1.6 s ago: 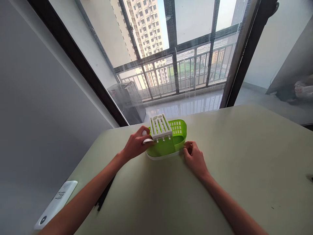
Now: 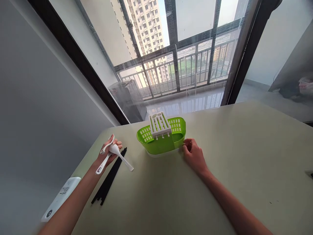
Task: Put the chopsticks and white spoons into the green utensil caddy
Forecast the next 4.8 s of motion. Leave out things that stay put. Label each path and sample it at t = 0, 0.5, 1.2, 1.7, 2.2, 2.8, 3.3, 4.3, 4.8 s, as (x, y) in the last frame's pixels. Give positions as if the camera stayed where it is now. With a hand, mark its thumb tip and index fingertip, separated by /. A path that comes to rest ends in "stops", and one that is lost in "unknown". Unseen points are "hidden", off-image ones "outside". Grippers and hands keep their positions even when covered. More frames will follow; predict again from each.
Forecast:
bunch of white spoons: (112, 153) (122, 170) (130, 176) (129, 176) (128, 172) stops
green utensil caddy: (161, 136) (161, 136) (161, 136) (161, 136) (161, 136) (160, 132) (137, 130) (130, 128) (130, 128)
left hand: (114, 135)/(111, 144) (135, 149)/(129, 159) (143, 154)/(137, 165) (143, 156)/(139, 161) (141, 143)/(138, 137) (164, 139)/(165, 126) (127, 132)/(129, 124) (183, 148)/(189, 148) (182, 148)/(189, 150)

